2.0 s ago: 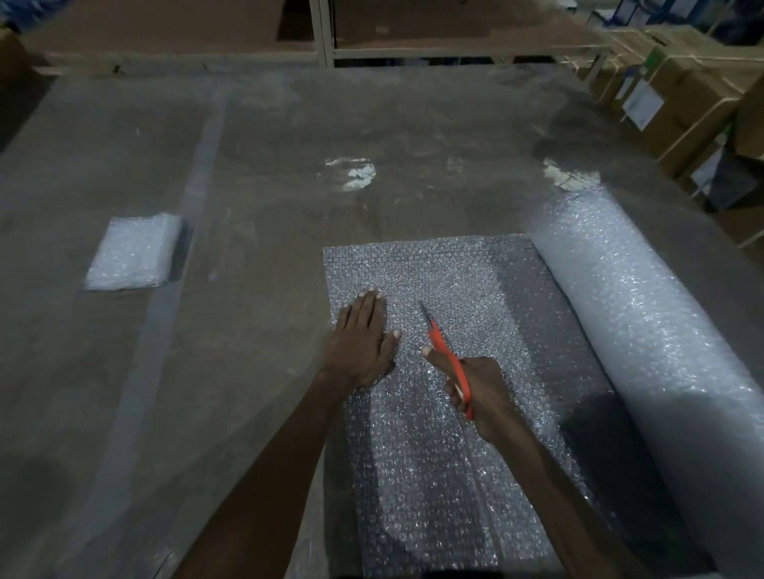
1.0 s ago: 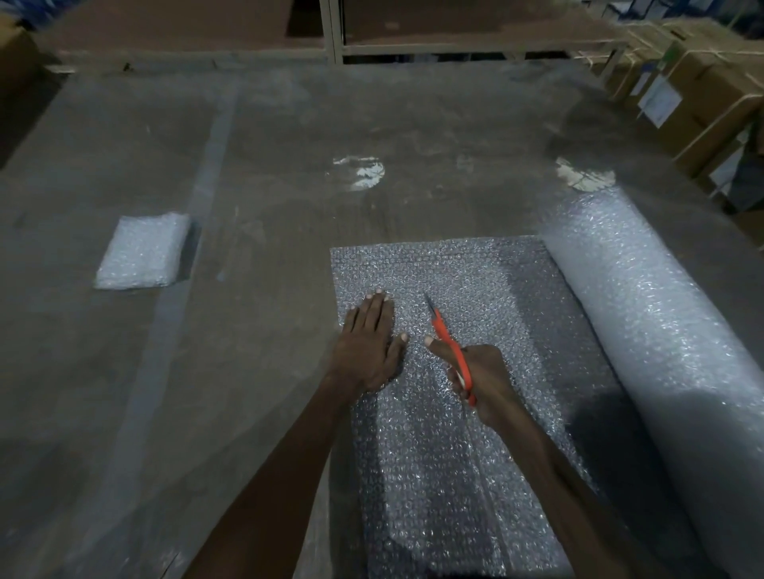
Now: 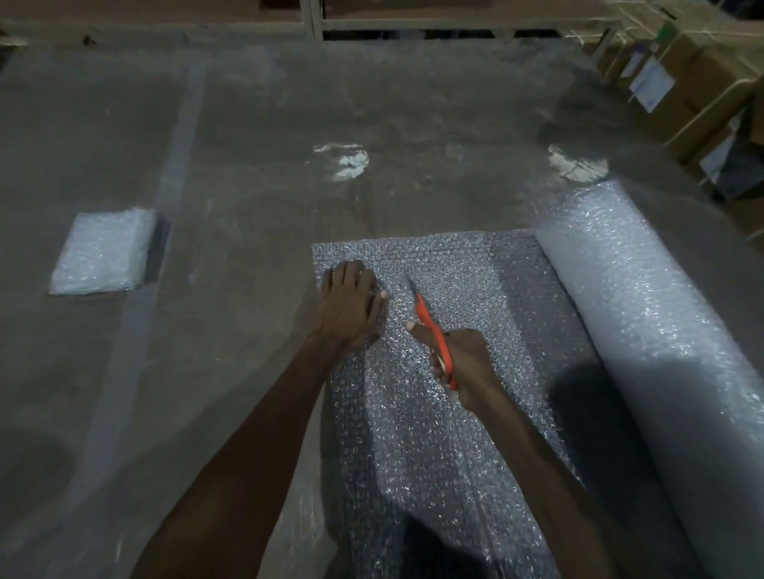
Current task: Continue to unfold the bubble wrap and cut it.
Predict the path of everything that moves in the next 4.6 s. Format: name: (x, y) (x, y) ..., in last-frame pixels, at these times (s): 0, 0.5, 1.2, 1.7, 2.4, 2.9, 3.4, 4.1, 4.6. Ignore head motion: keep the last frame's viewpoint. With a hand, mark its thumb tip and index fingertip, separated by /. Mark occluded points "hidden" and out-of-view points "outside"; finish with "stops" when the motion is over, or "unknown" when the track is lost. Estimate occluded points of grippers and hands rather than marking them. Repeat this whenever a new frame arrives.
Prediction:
orange-handled scissors: (431, 326) (430, 317) (425, 308) (423, 300) (420, 291) (419, 286) (417, 280) (416, 271) (414, 283)
left hand: (381, 290)/(369, 288) (380, 291)/(369, 265) (381, 293)/(368, 260) stops
right hand: (408, 328)/(422, 350) (408, 319)/(420, 341) (404, 311)/(420, 334) (401, 301)/(418, 325) (399, 290)/(412, 315) (398, 285)/(411, 310) (395, 280)/(409, 303) (394, 269)/(404, 292) (395, 290)/(405, 304)

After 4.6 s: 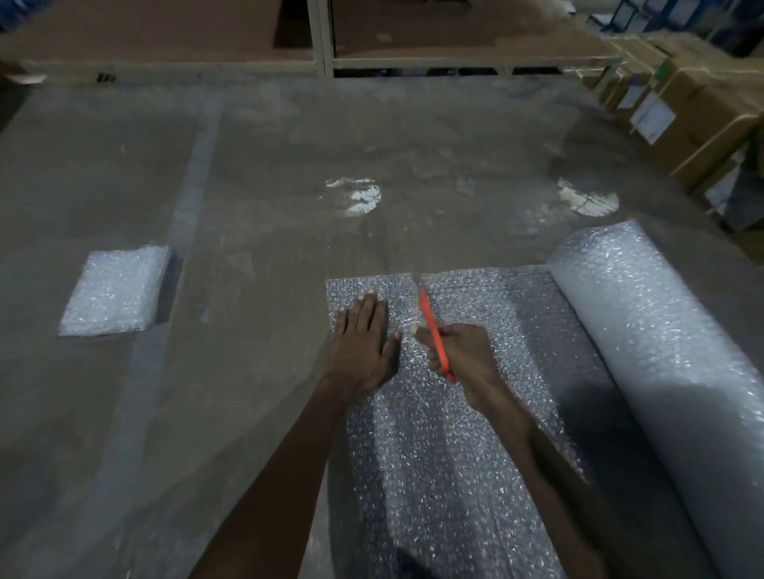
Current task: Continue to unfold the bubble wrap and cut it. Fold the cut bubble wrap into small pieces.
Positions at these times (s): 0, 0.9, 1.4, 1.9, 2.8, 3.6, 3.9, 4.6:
orange-handled scissors: (432, 324) (464, 361) (473, 372) stops
cut piece of bubble wrap: (403, 424) (415, 464) (354, 475) (293, 478) (283, 504) (267, 476) (281, 421) (294, 354)
left hand: (394, 330)/(379, 297) (412, 452)/(392, 399) (354, 470)/(337, 414) (252, 559)/(257, 478) outside/(251, 500) (217, 507)/(218, 509) (234, 406)/(227, 404) (254, 297)/(251, 292)
right hand: (414, 333)/(424, 346) (472, 397)/(483, 389) (385, 496)/(394, 451) (310, 513)/(338, 449) outside (320, 531)/(317, 535) (327, 408)/(322, 413) (325, 297)/(333, 300)

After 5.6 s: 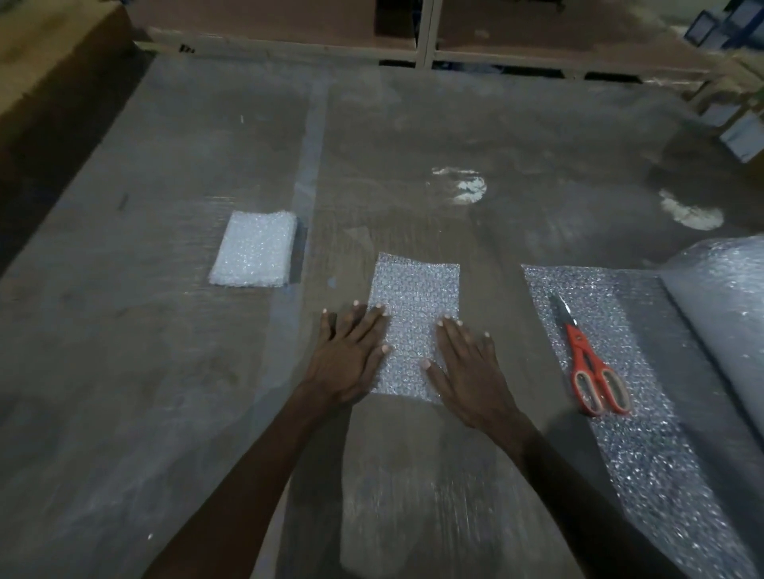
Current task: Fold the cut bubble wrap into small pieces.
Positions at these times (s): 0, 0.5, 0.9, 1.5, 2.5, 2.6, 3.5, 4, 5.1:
cut piece of bubble wrap: (413, 328) (415, 328) (416, 313) (413, 296) (419, 305) (420, 307) (430, 304) (320, 253) (247, 235)
left hand: (384, 344)/(384, 311) (385, 345)/(384, 310) (391, 344)/(390, 328) (382, 274)/(374, 273) (405, 309)/(381, 315) (407, 312)/(383, 317) (404, 304)/(403, 294) (288, 248)/(290, 251) (227, 229)/(231, 216)
right hand: (429, 362)/(441, 323) (425, 395)/(426, 384) (449, 339)/(441, 340) (442, 281)/(449, 274) (445, 294)/(455, 307) (436, 295)/(450, 306) (448, 308)/(449, 295) (342, 254)/(346, 248) (262, 220)/(269, 204)

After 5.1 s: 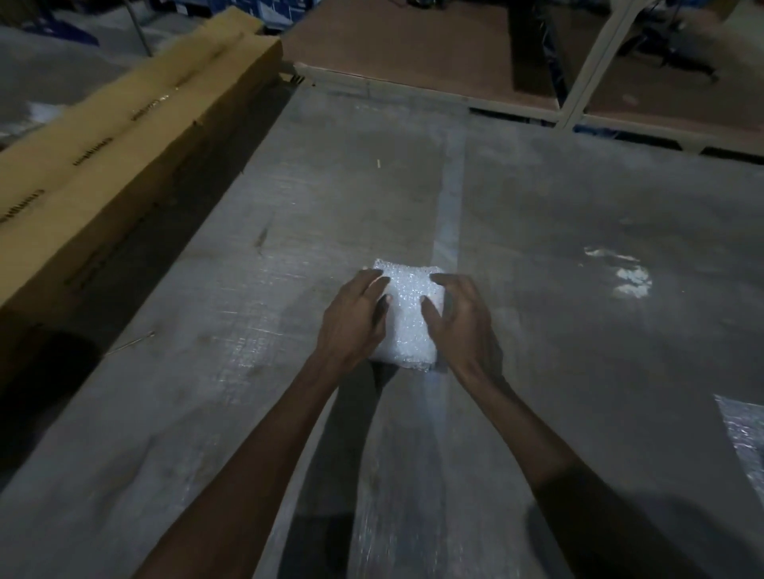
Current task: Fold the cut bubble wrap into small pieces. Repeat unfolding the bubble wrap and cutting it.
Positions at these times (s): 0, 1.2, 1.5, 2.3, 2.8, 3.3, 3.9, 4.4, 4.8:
orange-handled scissors: outside outside outside outside outside outside outside (746, 560) (746, 560)
left hand: (384, 299)/(383, 281) (449, 388)/(430, 337) (593, 547)/(550, 461) outside outside outside outside outside outside
right hand: (426, 298)/(435, 279) (517, 385)/(527, 346) (691, 548)/(683, 489) outside outside outside outside outside outside

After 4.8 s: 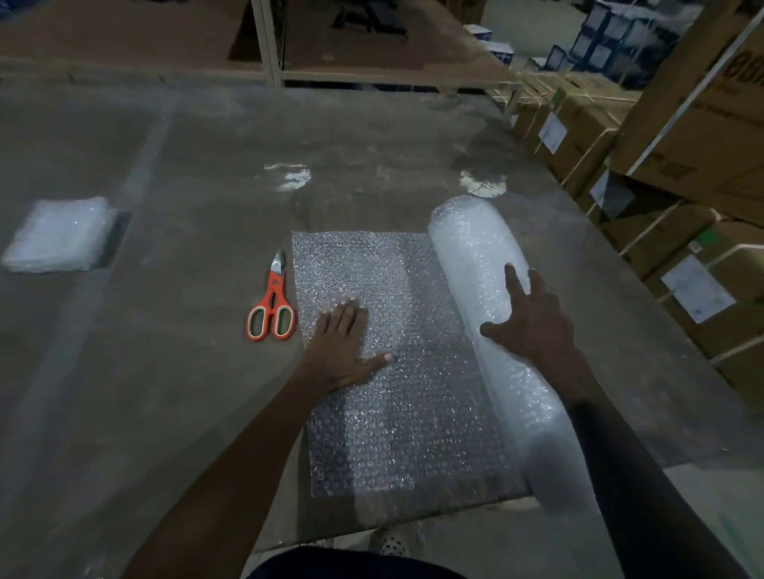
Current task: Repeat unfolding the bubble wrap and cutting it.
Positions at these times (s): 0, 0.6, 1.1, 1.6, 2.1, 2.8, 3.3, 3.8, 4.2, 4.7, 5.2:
orange-handled scissors: (273, 301) (273, 301) (273, 301) (263, 300) (261, 300) (408, 448) (431, 523) outside outside (442, 566) (441, 572)
roll of bubble wrap: (510, 338) (541, 336) (534, 339) (535, 325) stops
left hand: (390, 353)/(364, 303) (384, 363)/(360, 308) (370, 362)/(349, 315) (228, 372)/(198, 338) (224, 372)/(195, 341) (343, 444)/(324, 389) (377, 434)/(354, 386) (372, 429)/(352, 385) (360, 433)/(337, 384) (365, 419)/(343, 374) (365, 423)/(345, 379)
right hand: (479, 326)/(511, 263) (507, 328)/(530, 280) (478, 320)/(505, 269) (270, 320)/(279, 321) (252, 304)/(255, 317) (397, 467)/(391, 472) unknown

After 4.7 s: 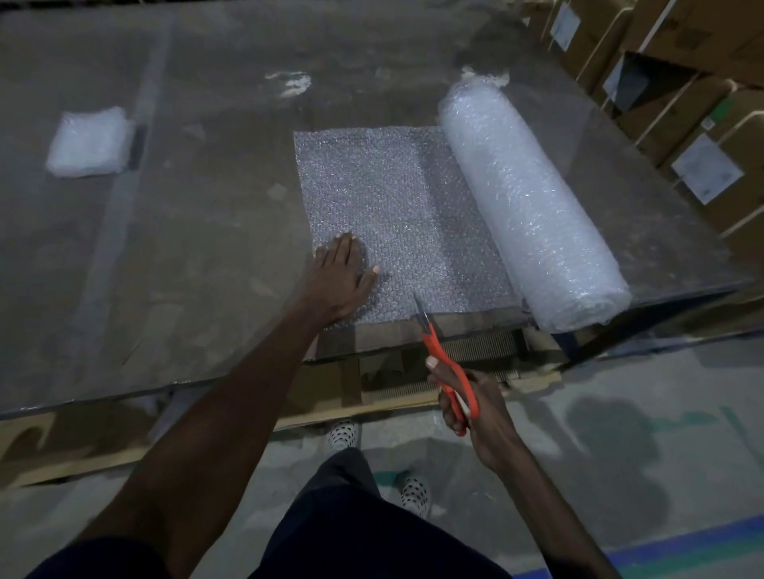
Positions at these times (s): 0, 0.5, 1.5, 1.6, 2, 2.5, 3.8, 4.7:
orange-handled scissors: (439, 358) (438, 360) (432, 345) (432, 345) (429, 339) (426, 327) (418, 306) (416, 296)
right hand: (428, 366)/(427, 382) (424, 370)/(435, 389) (416, 350)/(423, 372) (415, 352)/(422, 369) (416, 343)/(421, 368) (409, 333)/(417, 349) (403, 309)/(413, 328) (400, 296)/(411, 324)

